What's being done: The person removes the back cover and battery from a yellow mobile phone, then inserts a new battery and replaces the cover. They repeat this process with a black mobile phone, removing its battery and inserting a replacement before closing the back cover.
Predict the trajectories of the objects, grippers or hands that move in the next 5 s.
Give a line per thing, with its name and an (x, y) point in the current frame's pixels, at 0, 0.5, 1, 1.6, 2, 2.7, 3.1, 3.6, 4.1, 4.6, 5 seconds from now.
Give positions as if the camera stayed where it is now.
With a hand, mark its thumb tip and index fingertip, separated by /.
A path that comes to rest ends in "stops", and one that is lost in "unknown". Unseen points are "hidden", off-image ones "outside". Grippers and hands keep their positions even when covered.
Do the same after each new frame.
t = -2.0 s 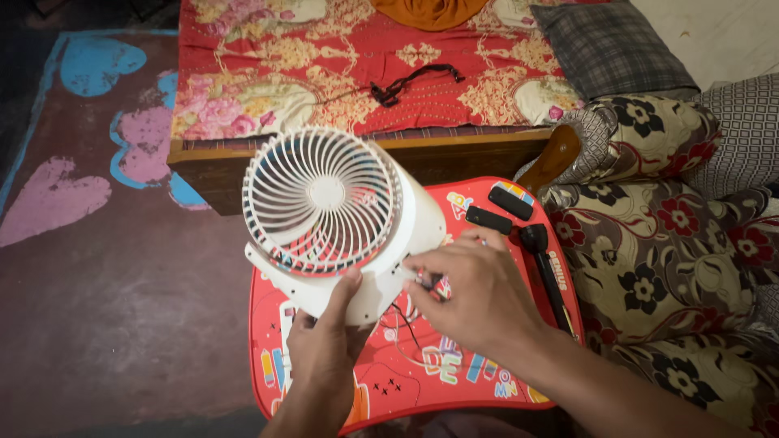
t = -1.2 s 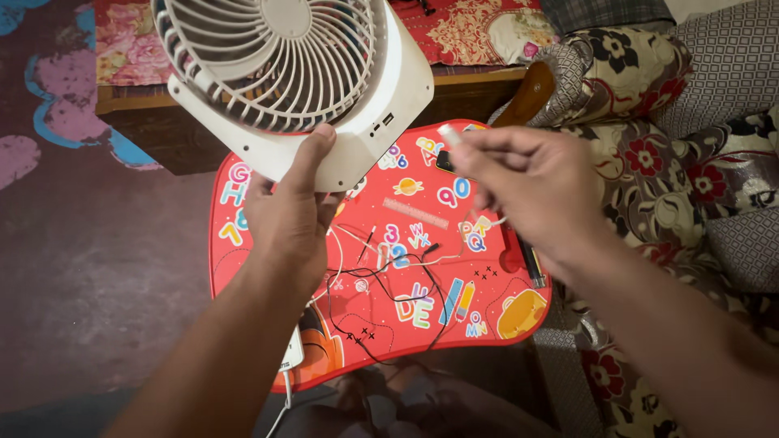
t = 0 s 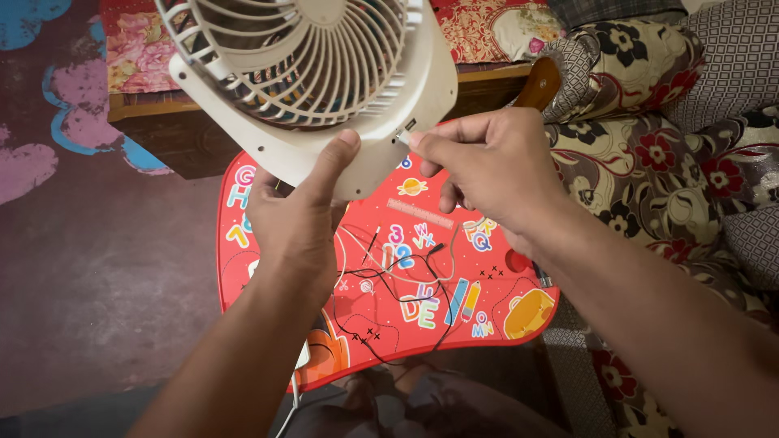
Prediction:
white portable fan: (316, 75) (345, 91) (346, 108) (333, 102) (333, 91) (322, 79) (321, 78) (313, 78) (281, 64) (299, 54) (302, 53)
white charging cable: (453, 243) (483, 239) (443, 264) (462, 261) (462, 266) (448, 260) (439, 265) (467, 192) (488, 147) (465, 131) (457, 137)
left hand: (347, 139)/(319, 137) (364, 177)/(339, 170) (359, 202)/(334, 202) (349, 186)/(329, 189) (347, 177)/(330, 175) (340, 168)/(325, 165) (338, 169)/(325, 165) (331, 165)/(318, 167) (305, 135)/(294, 142) (322, 123)/(307, 126) (327, 125)/(310, 131)
right hand: (418, 140)/(420, 157) (418, 175)/(429, 194) (410, 194)/(424, 215) (389, 174)/(409, 185) (399, 190)/(413, 178) (399, 194)/(435, 150) (390, 188)/(395, 161) (414, 178)/(404, 147) (417, 140)/(423, 119) (395, 131)/(402, 110) (391, 136)/(399, 118)

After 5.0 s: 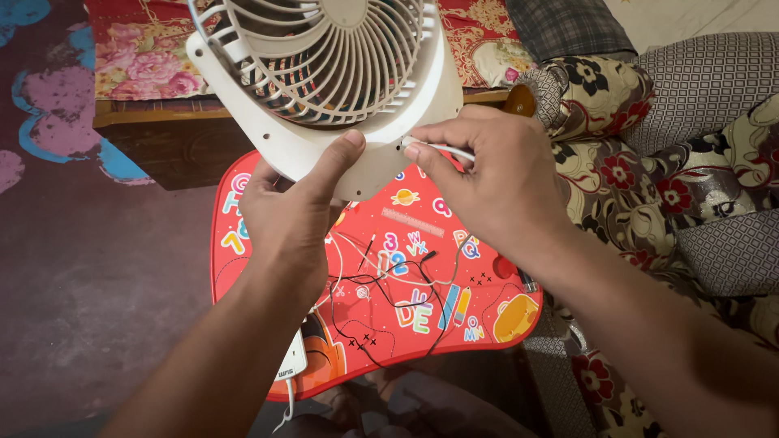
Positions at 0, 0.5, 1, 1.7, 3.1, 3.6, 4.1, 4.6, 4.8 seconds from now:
white portable fan: (329, 73) (323, 72) (333, 67) (370, 75) (366, 170) (368, 168) (361, 168) (360, 176) (360, 176)
white charging cable: (460, 153) (452, 251) (434, 177) (432, 242) stops
left hand: (351, 139)/(329, 145) (350, 147)/(329, 149) (353, 151)/(331, 162) (377, 169)/(355, 173) (351, 286)/(323, 313) (361, 297)/(328, 317) (358, 289)/(335, 311) (359, 309)/(344, 318) (362, 304)/(348, 311)
right hand: (411, 151)/(417, 135) (405, 148)/(411, 132) (399, 160)/(415, 134) (459, 132)/(458, 127) (398, 187)/(399, 208) (400, 185)/(398, 203) (393, 183)/(389, 195) (400, 209)/(403, 192) (430, 255)/(428, 238)

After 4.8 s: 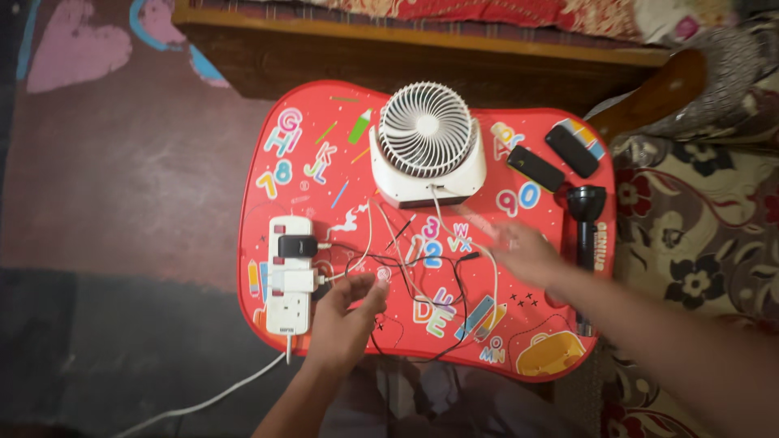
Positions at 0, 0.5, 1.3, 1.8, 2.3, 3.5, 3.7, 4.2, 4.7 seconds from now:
left hand: (382, 285)/(373, 282) (319, 314)/(317, 304) (290, 315)/(284, 301) (279, 316)/(272, 302) (296, 343)/(286, 328) (318, 362)/(304, 348) (316, 365)/(303, 354) (350, 341)/(337, 328) (426, 213)/(414, 200)
right hand: (488, 249)/(496, 228) (520, 314)/(514, 303) (509, 361)/(520, 345) (507, 351)/(510, 335) (530, 378)/(527, 363) (599, 393)/(593, 378) (603, 389)/(595, 375) (602, 352)/(594, 336) (603, 261)/(587, 241)

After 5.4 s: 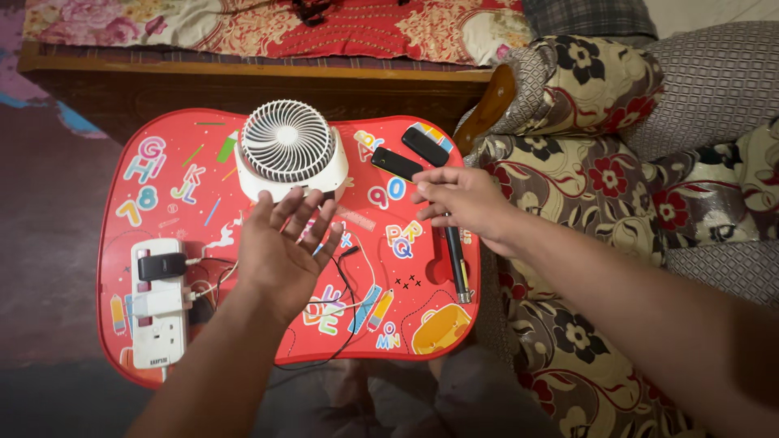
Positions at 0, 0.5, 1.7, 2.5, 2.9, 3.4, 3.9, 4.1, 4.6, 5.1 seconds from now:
yellow mobile phone: (397, 164) (397, 164) (384, 134) (384, 140) (378, 141) (373, 147) (373, 190) (372, 183) (389, 200) (363, 206)
black phone back cover: (397, 163) (397, 163) (383, 133) (385, 139) (376, 140) (372, 142) (372, 178) (373, 175) (394, 180) (440, 150)
left hand: (264, 199)/(299, 195) (282, 190)/(309, 189) (334, 150)/(347, 164) (334, 161)/(347, 169) (333, 178)/(344, 183) (342, 183)/(349, 189) (340, 191)/(371, 173) (338, 180)/(385, 172) (352, 194)/(393, 186) (324, 179)/(371, 186)
right hand: (425, 186)/(417, 183) (432, 181)/(436, 157) (387, 159)/(385, 108) (392, 160)/(384, 123) (381, 159)/(379, 133) (376, 166)/(372, 131) (371, 205)/(367, 167) (370, 206)/(359, 166) (386, 213)/(392, 167) (447, 138)/(425, 146)

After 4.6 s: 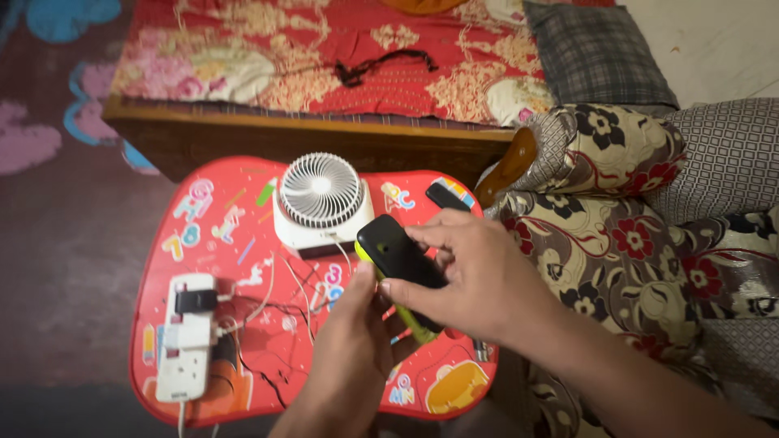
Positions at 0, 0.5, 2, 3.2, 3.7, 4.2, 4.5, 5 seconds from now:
yellow mobile phone: (397, 277) (370, 281) (469, 302) (372, 277) (347, 277) (376, 295) (349, 266) (350, 262)
black phone back cover: (402, 262) (450, 229) (444, 237) (387, 204) (377, 204) (367, 203) (361, 203) hidden
black phone battery: hidden (381, 290) (486, 317) (379, 296) (353, 295) (383, 315) (356, 281) (364, 271)
left hand: (361, 266)/(403, 258) (334, 254)/(380, 259) (463, 298)/(453, 263) (333, 249)/(387, 267) (308, 242)/(369, 253) (347, 259)/(395, 281) (309, 235)/(371, 256) (318, 226)/(376, 254)
right hand: (392, 294)/(402, 243) (458, 216)/(436, 220) (492, 259)/(453, 282) (388, 280)/(387, 262) (343, 244)/(356, 253) (384, 265)/(383, 281) (382, 296)/(371, 248) (361, 262)/(360, 239)

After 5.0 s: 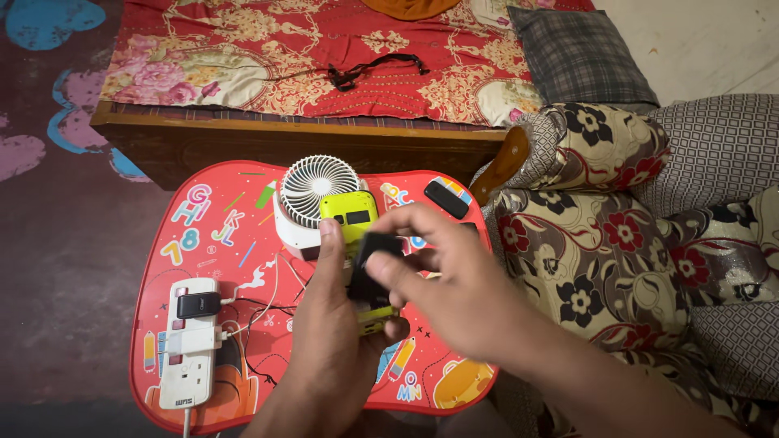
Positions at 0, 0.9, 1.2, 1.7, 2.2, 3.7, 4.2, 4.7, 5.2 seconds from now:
yellow mobile phone: (359, 258) (352, 259) (361, 269) (365, 271) (363, 266) (398, 252) (433, 252) (462, 249) (429, 280)
black phone back cover: hidden hidden hidden hidden hidden (438, 262) (487, 235) (503, 210) (504, 212)
black phone battery: (375, 265) (396, 227) (365, 262) (369, 280) (365, 286) (400, 280) (442, 269) (477, 268) (436, 291)
left hand: (327, 222)/(384, 249) (318, 228)/(362, 240) (334, 240)/(380, 251) (334, 239)/(385, 260) (334, 225)/(380, 262) (385, 238)/(402, 255) (427, 233)/(438, 240) (456, 240)/(461, 246) (412, 261)/(425, 250)
right hand: (373, 255)/(368, 234) (415, 229)/(409, 194) (372, 262)/(357, 235) (378, 274)/(362, 244) (377, 285)/(368, 244) (415, 237)/(407, 234) (458, 225)/(451, 229) (474, 233)/(470, 216) (498, 183)/(478, 200)

